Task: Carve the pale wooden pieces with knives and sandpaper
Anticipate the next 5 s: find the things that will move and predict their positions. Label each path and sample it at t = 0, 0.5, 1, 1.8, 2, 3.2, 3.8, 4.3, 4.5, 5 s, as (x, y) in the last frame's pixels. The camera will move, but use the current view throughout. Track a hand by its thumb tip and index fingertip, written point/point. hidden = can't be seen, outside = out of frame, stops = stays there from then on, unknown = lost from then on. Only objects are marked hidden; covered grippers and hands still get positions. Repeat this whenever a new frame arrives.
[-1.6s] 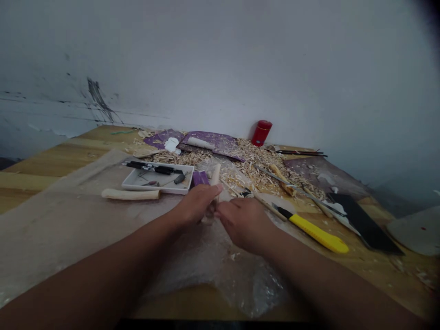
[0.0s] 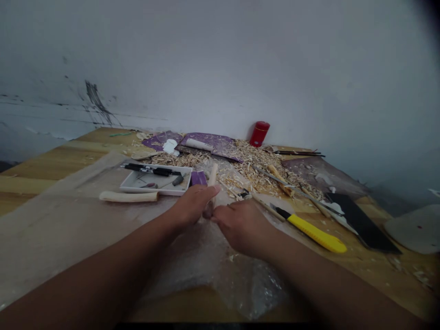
pale wooden spoon: (211, 190) (212, 187) (210, 187) (204, 189) (209, 188) (202, 181) (203, 182) (204, 183) (206, 183) (210, 183)
small folded purple sandpaper piece: (209, 214) (214, 204) (214, 202) (249, 170) (241, 174) (208, 210) (212, 200) (213, 206) (211, 208) (212, 202)
left hand: (219, 187)/(216, 207) (219, 186)/(216, 206) (219, 184)/(216, 206) (205, 175)/(217, 196) (212, 185)/(223, 189) (211, 179)/(205, 193) (211, 180)/(205, 195) (211, 180)/(204, 195) (213, 181)/(206, 196) (218, 182)/(214, 196)
right hand: (219, 217)/(218, 219) (221, 214)/(222, 216) (221, 211)/(222, 215) (249, 178)/(244, 183) (244, 180)/(240, 183) (216, 213)/(217, 217) (218, 208)/(218, 212) (219, 211)/(220, 217) (218, 210)/(219, 216) (218, 206)/(219, 206)

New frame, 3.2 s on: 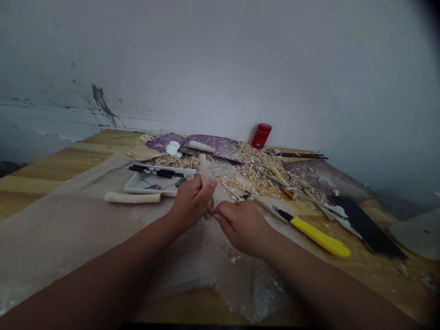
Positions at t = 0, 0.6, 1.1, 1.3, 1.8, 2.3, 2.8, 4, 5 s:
pale wooden spoon: (206, 183) (207, 184) (207, 184) (209, 185) (213, 185) (211, 192) stops
small folded purple sandpaper piece: (211, 212) (215, 202) (216, 208) (214, 210) (215, 204) (213, 208) (210, 219) (214, 209) (215, 209)
left hand: (214, 181)/(208, 195) (214, 182)/(208, 196) (214, 182)/(207, 197) (216, 183)/(209, 198) (221, 184)/(217, 198) (220, 185)/(218, 203) stops
right hand: (219, 215)/(220, 219) (221, 210)/(221, 213) (221, 213)/(223, 218) (221, 212)/(222, 218) (221, 208)/(221, 208) (221, 213)/(221, 215) (220, 220)/(219, 220) stops

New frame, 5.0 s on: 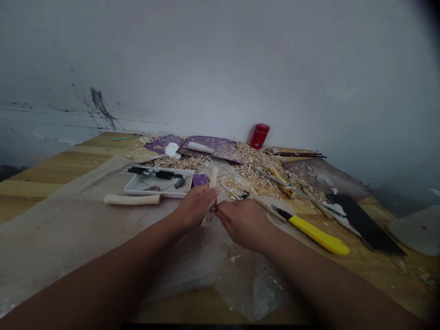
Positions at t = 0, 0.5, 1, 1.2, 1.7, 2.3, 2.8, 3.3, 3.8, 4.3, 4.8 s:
small folded purple sandpaper piece: (214, 209) (210, 220) (214, 211) (214, 211) (210, 219) (213, 213) (211, 218) (214, 215) (210, 219) (215, 212) (213, 211)

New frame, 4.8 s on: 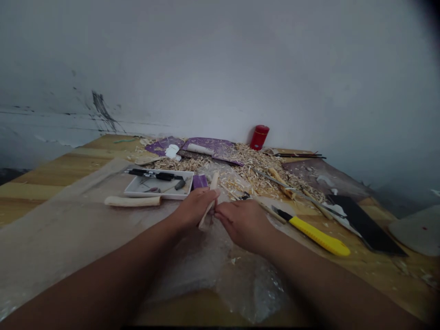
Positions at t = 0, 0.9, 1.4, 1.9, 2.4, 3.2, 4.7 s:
small folded purple sandpaper piece: (213, 212) (214, 209) (211, 220) (209, 225) (208, 226) (209, 223) (212, 217)
right hand: (219, 217)/(218, 217) (219, 216)/(220, 217) (216, 223)/(219, 223) (215, 227)/(218, 229) (214, 230)/(218, 231) (216, 223)/(222, 226) (221, 220)/(220, 221)

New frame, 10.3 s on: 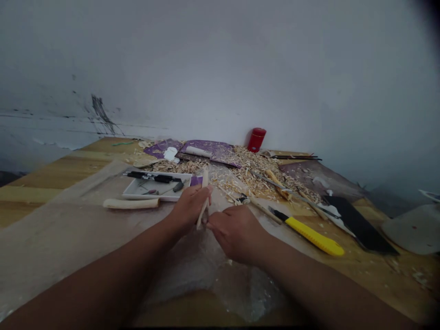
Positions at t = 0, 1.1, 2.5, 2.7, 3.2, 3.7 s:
pale wooden spoon: (205, 198) (207, 200) (204, 195) (208, 192) (210, 187) (221, 192)
small folded purple sandpaper piece: (205, 221) (210, 212) (224, 191) (225, 190) (233, 180) (241, 175)
left hand: (212, 187)/(210, 201) (214, 189)/(211, 203) (203, 177)/(212, 184) (206, 178)/(210, 184) (213, 186)/(210, 181) (214, 192)/(219, 189)
right hand: (214, 224)/(214, 227) (216, 218)/(217, 221) (231, 197)/(223, 197) (231, 196)/(224, 199) (235, 185)/(230, 190) (245, 179)/(239, 175)

